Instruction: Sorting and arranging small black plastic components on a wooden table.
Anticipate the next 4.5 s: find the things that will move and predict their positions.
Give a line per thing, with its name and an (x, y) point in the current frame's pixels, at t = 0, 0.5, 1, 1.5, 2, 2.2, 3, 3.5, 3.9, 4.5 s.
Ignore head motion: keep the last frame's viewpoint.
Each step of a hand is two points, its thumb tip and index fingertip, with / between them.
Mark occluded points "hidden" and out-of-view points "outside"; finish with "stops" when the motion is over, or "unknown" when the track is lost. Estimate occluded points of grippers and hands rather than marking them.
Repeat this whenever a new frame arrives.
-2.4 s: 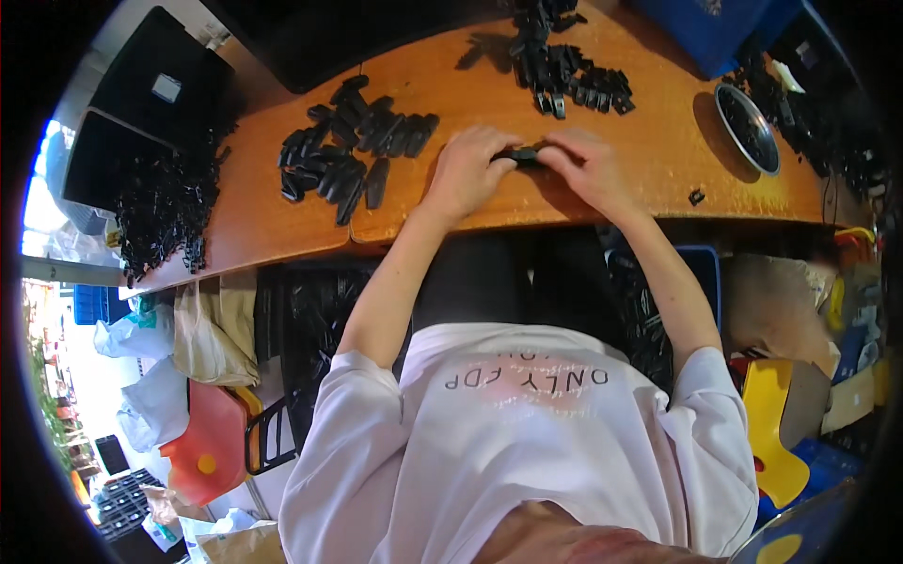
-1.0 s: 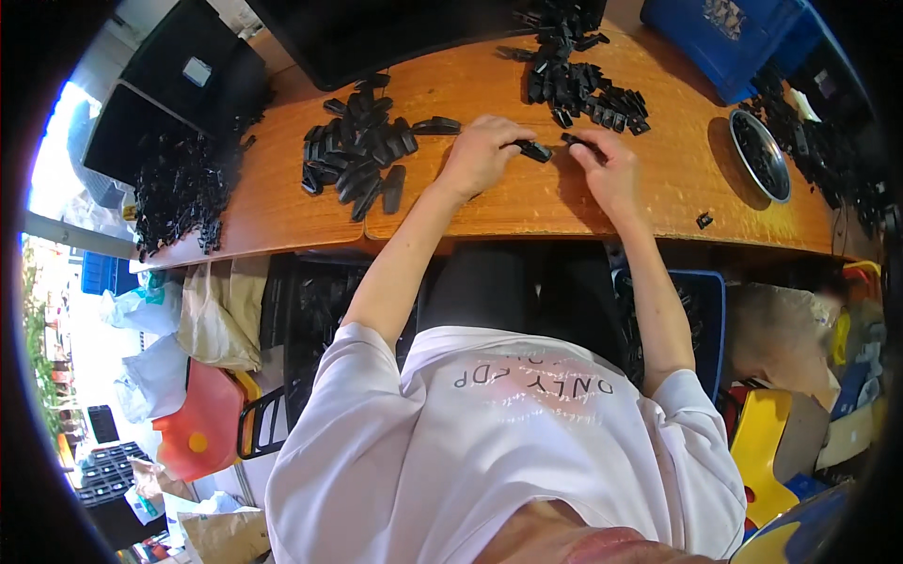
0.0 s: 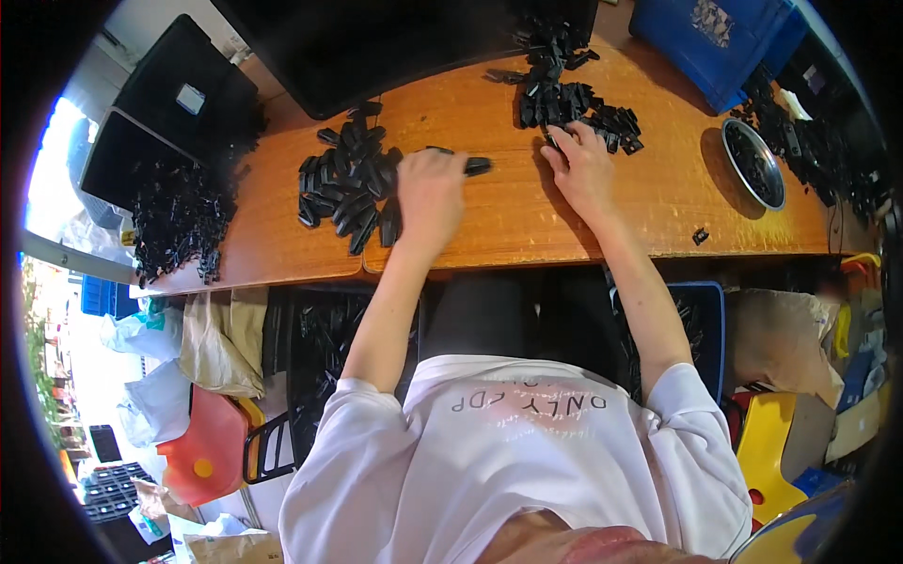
long black plastic shell: (473, 165) (424, 164) (424, 164) (424, 164) (424, 164) (424, 164) (424, 164) hidden hidden hidden
long black plastic shell: hidden (516, 118) (506, 172) (505, 180) (452, 173) (431, 171) (431, 171) hidden hidden hidden
long black plastic shell: hidden hidden hidden hidden hidden (528, 116) (514, 187) (487, 180) (455, 163) (417, 145)
small black plastic clip: (552, 140) (532, 160) (532, 161) hidden hidden hidden hidden hidden hidden hidden
small black plastic clip: hidden (560, 142) (560, 142) (560, 142) (561, 149) (559, 154) (536, 187) hidden hidden hidden
left hand: (465, 179)/(471, 161) (524, 130)/(519, 102) (487, 186)/(496, 165) (496, 188)/(508, 166) (481, 137)/(492, 115) (532, 120)/(533, 102) (501, 189)/(509, 174) (473, 188)/(480, 168) (428, 117)/(435, 96) (501, 96)/(502, 83)
right hand: (550, 147)/(550, 135) (545, 167)/(545, 160) (538, 168)/(540, 158) (522, 188)/(523, 180) (564, 159)/(562, 146) (561, 157)/(566, 155) (541, 192)/(543, 184) (578, 148)/(586, 142) (616, 153)/(619, 142) (599, 164)/(600, 163)

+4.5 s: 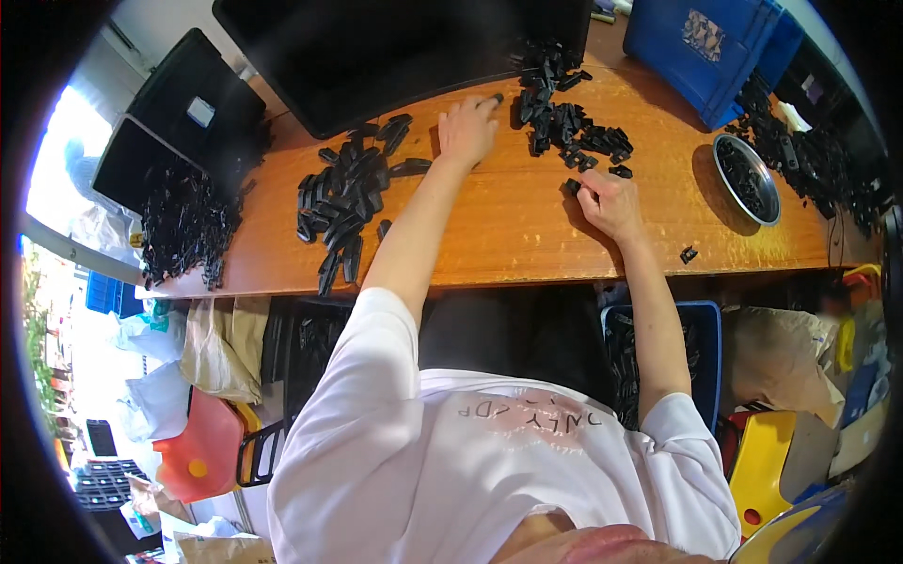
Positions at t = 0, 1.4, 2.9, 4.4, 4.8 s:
long black plastic shell: (492, 102) (449, 178) hidden hidden hidden
long black plastic shell: hidden hidden (496, 154) (469, 245) (464, 242)
small black plastic clip: hidden hidden (604, 182) (519, 218) (528, 235)
left hand: (492, 120)/(493, 107) (445, 180)/(444, 164) (483, 161)/(495, 144) (486, 236)/(495, 213) (486, 235)/(497, 212)
right hand: (585, 186)/(586, 185) (560, 183)/(557, 165) (611, 170)/(612, 169) (526, 227)/(528, 215) (534, 246)/(531, 233)

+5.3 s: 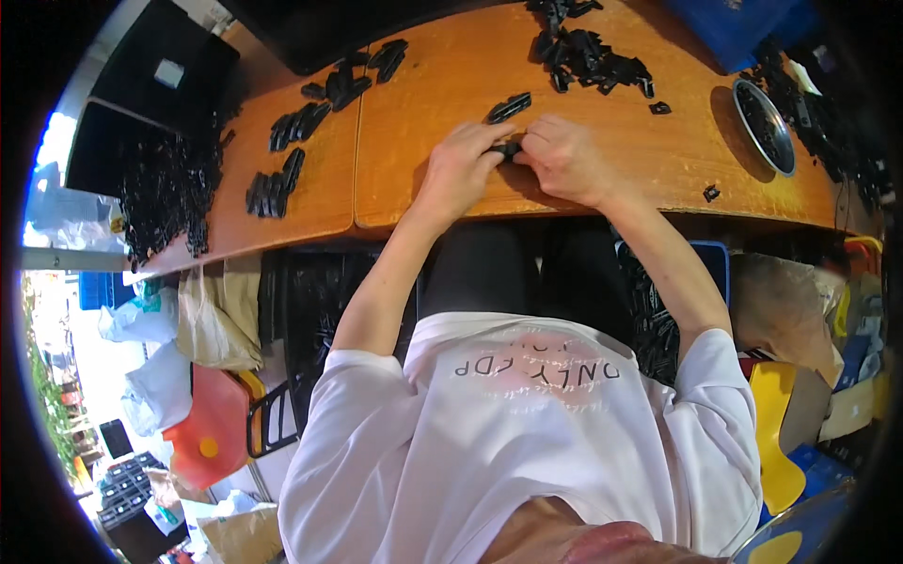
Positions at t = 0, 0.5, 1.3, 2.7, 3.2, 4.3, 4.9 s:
long black plastic shell: (506, 149) (370, 122) (370, 122) (370, 122) (370, 122) (370, 122) hidden
long black plastic shell: (508, 107) (508, 107) (507, 152) (375, 110) stops
long black plastic shell: hidden hidden hidden (520, 53) (501, 140) (491, 160) hidden
small black plastic clip: (659, 109) (635, 108) (569, 131) hidden hidden hidden hidden
small black plastic clip: hidden hidden hidden (629, 90) (590, 150) (520, 158) hidden
left hand: (503, 156)/(512, 129) (459, 92)/(457, 80) (501, 157)/(503, 128) (520, 75)/(514, 54) (484, 133)/(513, 107) (491, 166)/(503, 141) (431, 74)/(437, 50)
right hand: (522, 159)/(526, 153) (648, 125)/(641, 108) (569, 136)/(579, 131) (631, 92)/(630, 83) (610, 139)/(595, 123) (526, 168)/(532, 159) (610, 96)/(606, 79)

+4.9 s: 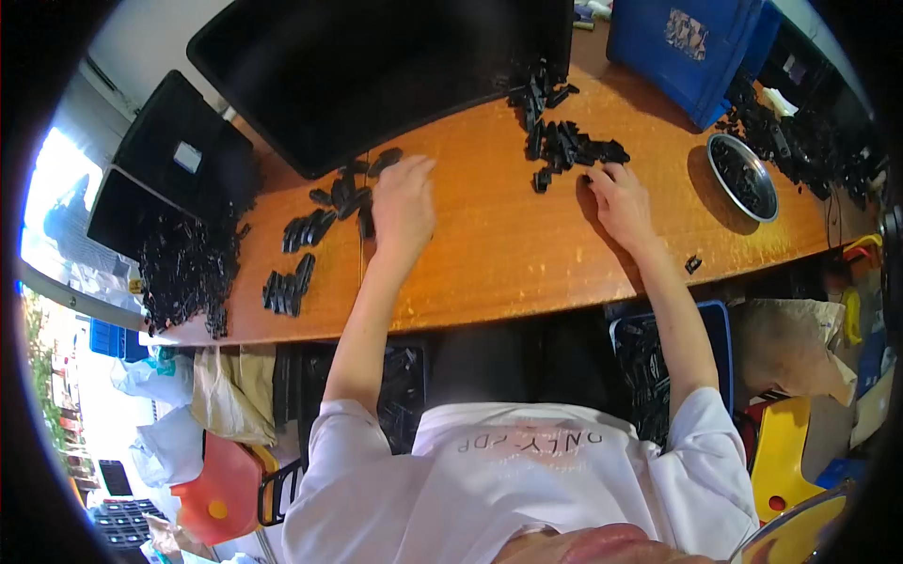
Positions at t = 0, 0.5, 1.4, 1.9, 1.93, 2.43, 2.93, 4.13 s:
large black plastic bin: (381, 70) (381, 70) (381, 70) (381, 70) (381, 70) (381, 70) (370, 55) (382, 53)
left hand: (429, 183)/(433, 159) (550, 60)/(540, 37) (528, 137)/(512, 111) (578, 112)/(566, 96) (578, 117)/(564, 101) (466, 127)/(454, 104) (467, 168)/(459, 139) (488, 169)/(468, 142)
right hand: (595, 187)/(590, 170) (586, 195)/(591, 189) (577, 197)/(584, 193) (572, 202)/(586, 205) (573, 203)/(588, 205) (594, 174)/(597, 167) (555, 71)/(553, 61) (564, 48)/(561, 56)

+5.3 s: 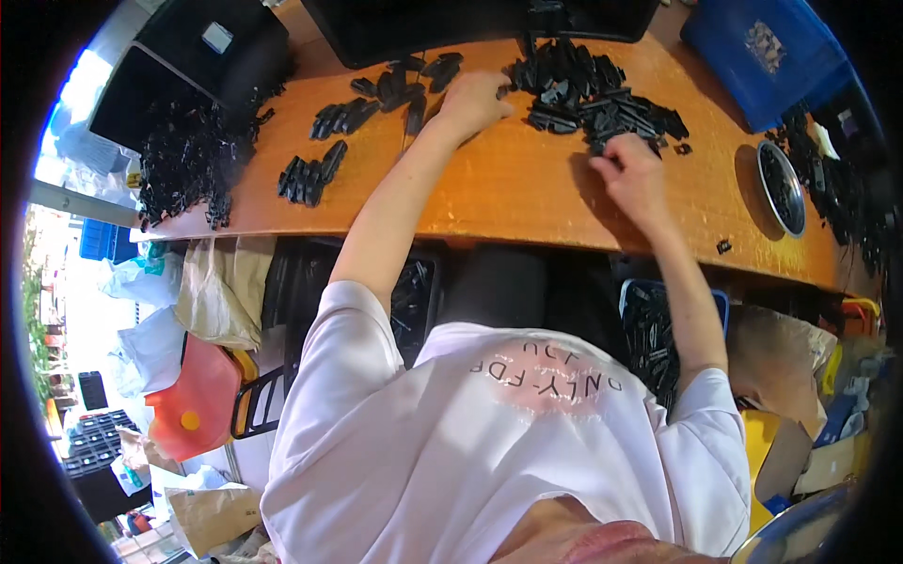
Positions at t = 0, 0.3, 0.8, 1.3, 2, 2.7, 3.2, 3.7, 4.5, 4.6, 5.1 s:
long black plastic shell: (502, 92) (512, 138) (500, 169) (524, 182) (505, 177) (431, 155) stops
long black plastic shell: hidden hidden hidden hidden hidden (551, 139) (540, 188) (542, 190) (525, 187) (533, 183) (457, 155)
small black plastic clip: (598, 149) (576, 170) (584, 173) (568, 180) hidden hidden hidden hidden hidden hidden hidden
small black plastic clip: hidden hidden hidden hidden hidden (634, 168) (580, 191) (571, 191) hidden hidden hidden
small black plastic clip: hidden hidden hidden hidden hidden hidden (650, 183) (650, 183) (650, 183) (650, 183) (612, 179)
left hand: (511, 106)/(511, 84) (514, 153)/(508, 143) (494, 154)/(507, 138) (512, 185)/(523, 159) (498, 184)/(506, 161) (546, 145)/(552, 123) (521, 182)/(549, 168) (531, 196)/(546, 179) (524, 195)/(540, 171) (513, 189)/(529, 166) (544, 111)/(539, 102)
right hand: (594, 155)/(610, 154) (586, 183)/(589, 172) (606, 188)/(585, 171) (575, 190)/(572, 173) (527, 188)/(538, 182) (635, 160)/(639, 146) (601, 188)/(596, 175) (578, 204)/(580, 185) (543, 201)/(552, 189) (556, 201)/(569, 188) (617, 188)/(617, 168)

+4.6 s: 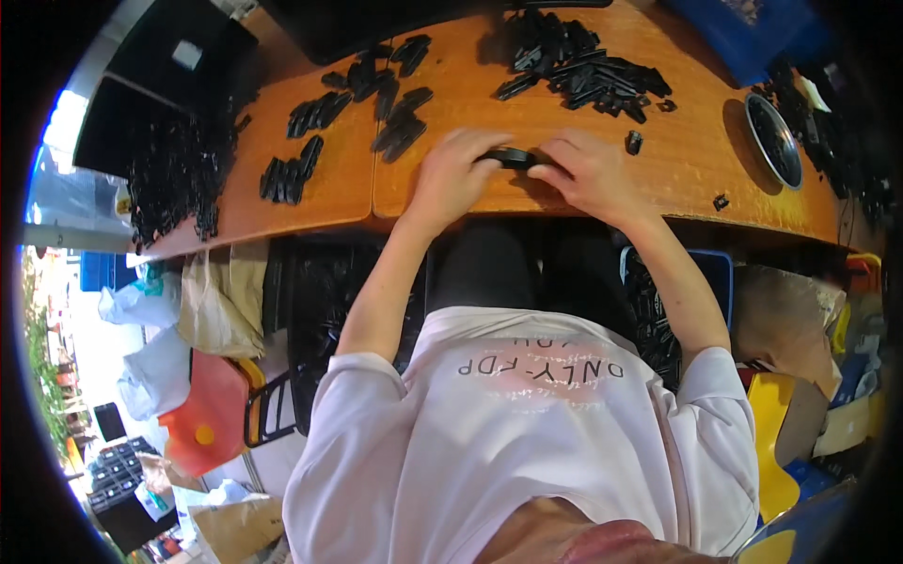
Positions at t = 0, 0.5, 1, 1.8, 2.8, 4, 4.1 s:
long black plastic shell: (511, 157) (429, 138) (429, 138) (429, 138) hidden hidden hidden
long black plastic shell: (516, 86) (512, 80) (519, 140) (521, 142) hidden hidden hidden
long black plastic shell: hidden hidden hidden hidden (477, 68) (527, 159) (527, 162)
small black plastic clip: (634, 142) (592, 142) (594, 148) hidden hidden hidden hidden
small black plastic clip: hidden hidden hidden hidden (637, 116) (556, 162) hidden
left hand: (490, 165)/(503, 140) (514, 83)/(508, 75) (517, 129)/(541, 118) (518, 148)/(533, 124) (478, 79)/(472, 58) (526, 164)/(536, 143) (523, 167)/(534, 146)
right hand: (536, 171)/(547, 157) (599, 152)/(597, 132) (595, 156)/(601, 147) (540, 157)/(548, 150) (638, 120)/(643, 104) (564, 174)/(568, 160) (548, 177)/(556, 171)

